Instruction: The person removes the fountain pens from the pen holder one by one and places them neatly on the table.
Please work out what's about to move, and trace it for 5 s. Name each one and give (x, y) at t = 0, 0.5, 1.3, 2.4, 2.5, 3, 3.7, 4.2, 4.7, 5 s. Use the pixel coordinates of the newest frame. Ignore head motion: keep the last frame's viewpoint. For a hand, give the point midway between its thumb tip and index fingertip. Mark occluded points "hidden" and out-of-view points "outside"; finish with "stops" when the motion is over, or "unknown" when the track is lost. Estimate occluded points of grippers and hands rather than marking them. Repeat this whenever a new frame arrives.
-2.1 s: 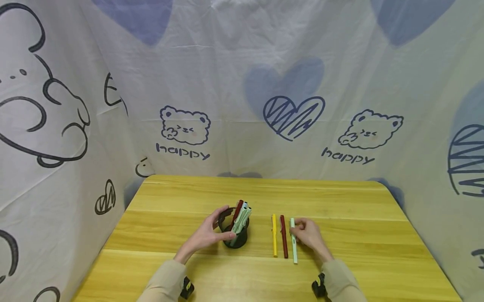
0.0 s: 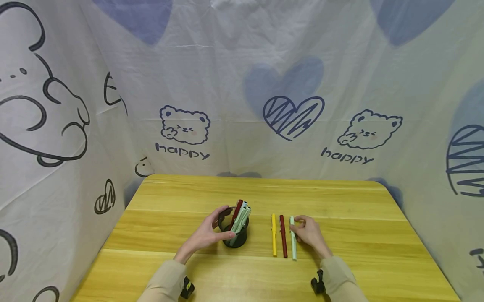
right hand: (288, 219) (288, 219) (288, 218) (257, 209) (254, 209) (246, 207) (244, 209) (243, 214) (244, 212) (247, 212)

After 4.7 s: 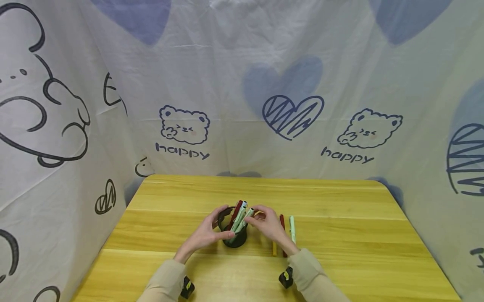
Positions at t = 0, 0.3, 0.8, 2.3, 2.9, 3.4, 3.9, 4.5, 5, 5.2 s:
mint green fountain pen: (241, 225) (243, 224) (248, 221) (281, 219) (295, 226) (307, 231) (308, 234) (306, 238) stops
right hand: (244, 212) (246, 211) (254, 210) (286, 208) (295, 209) (303, 210) (302, 215) (300, 219) (299, 223) (299, 224)

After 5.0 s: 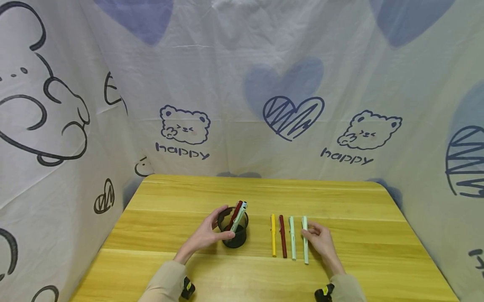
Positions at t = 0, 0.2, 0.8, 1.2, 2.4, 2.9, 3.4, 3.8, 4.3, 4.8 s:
right hand: (298, 224) (298, 224) (298, 225) (298, 225) (298, 224) (298, 224) (298, 222) (291, 214) (257, 206) (242, 204)

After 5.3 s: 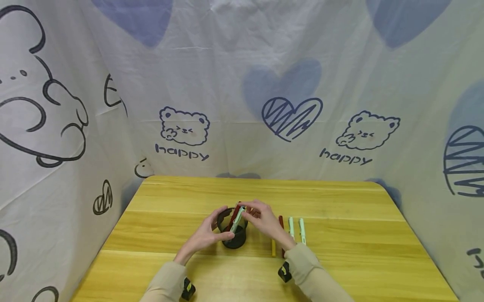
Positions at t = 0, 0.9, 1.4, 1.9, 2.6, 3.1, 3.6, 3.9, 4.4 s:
mint green fountain pen: (236, 225) (237, 225) (237, 226) (239, 225) (243, 222) (250, 220) (261, 217) (269, 216) (283, 218)
right hand: (238, 206) (238, 212) (240, 215) (241, 213) (251, 210) (260, 210) (272, 210) (281, 208) (294, 209)

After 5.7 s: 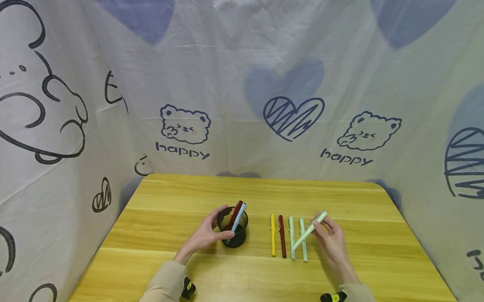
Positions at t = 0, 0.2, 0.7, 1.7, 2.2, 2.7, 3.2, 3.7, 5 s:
mint green fountain pen: (309, 231) (312, 231) (317, 235) (316, 238) stops
right hand: (309, 215) (311, 216) (312, 216) (311, 218) (311, 221) (309, 223) stops

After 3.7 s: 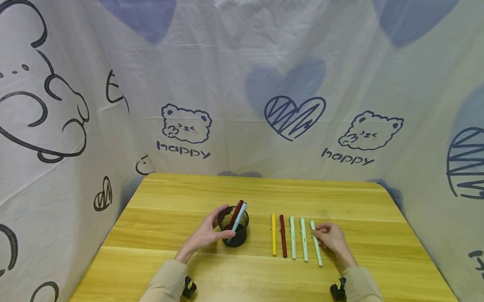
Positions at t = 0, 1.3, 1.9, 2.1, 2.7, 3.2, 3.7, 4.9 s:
right hand: (309, 227) (309, 225) (309, 225) (309, 225) (309, 225) (311, 220) (297, 211) (243, 204)

